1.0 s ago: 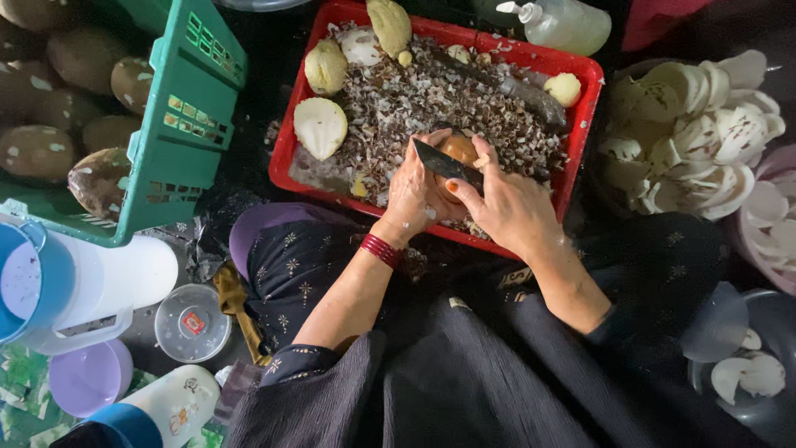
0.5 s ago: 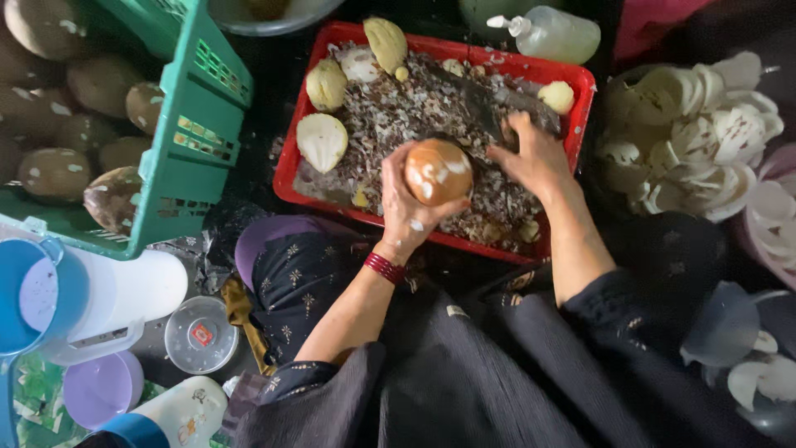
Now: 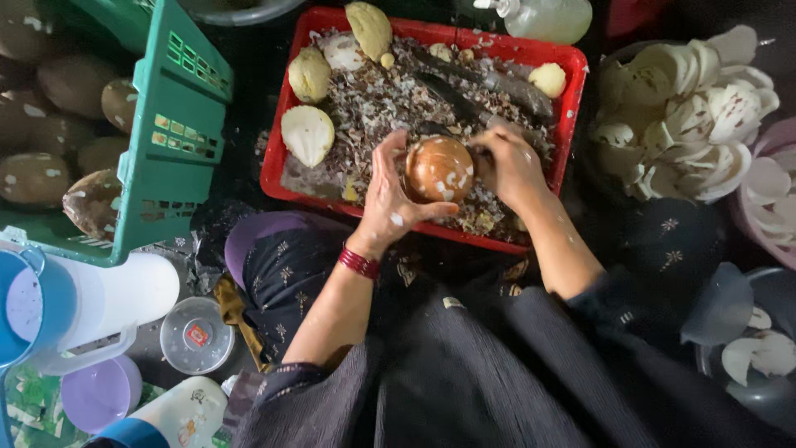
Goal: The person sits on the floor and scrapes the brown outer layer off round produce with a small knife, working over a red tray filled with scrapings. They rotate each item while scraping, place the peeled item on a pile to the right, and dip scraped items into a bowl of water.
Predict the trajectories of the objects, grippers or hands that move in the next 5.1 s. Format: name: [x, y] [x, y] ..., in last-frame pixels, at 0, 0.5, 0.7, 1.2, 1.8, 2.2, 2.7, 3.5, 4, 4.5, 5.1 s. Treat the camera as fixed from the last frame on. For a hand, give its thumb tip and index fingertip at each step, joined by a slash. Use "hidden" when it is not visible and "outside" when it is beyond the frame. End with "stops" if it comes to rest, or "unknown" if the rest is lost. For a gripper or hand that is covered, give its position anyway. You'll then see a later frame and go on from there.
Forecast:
round brown coconut: [440, 169] [438, 164] [437, 165] [441, 164] [445, 160] [448, 172] [437, 162] [446, 173] [439, 170] [435, 157] [434, 149]
wooden-handled peeler: [479, 144] [480, 125] [485, 122] [514, 104] [478, 127] [464, 137] hidden hidden [452, 131] [460, 127] hidden
left hand: [456, 209]/[403, 136] [450, 212]/[404, 135] [454, 208]/[406, 136] [466, 203]/[413, 134] [472, 196]/[427, 126] [460, 203]/[436, 144] [456, 200]/[431, 144] [460, 203]/[438, 140] [455, 199]/[435, 143] [458, 185]/[432, 127] [450, 164]/[425, 120]
right hand: [484, 160]/[477, 145] [473, 137]/[477, 126] [477, 129]/[483, 134] [500, 114]/[502, 116] [465, 135]/[457, 145] [448, 133]/[437, 132] [449, 144]/[450, 130] [473, 144]/[456, 128] [450, 144]/[446, 142] [455, 147]/[450, 146] [436, 135]/[432, 120]

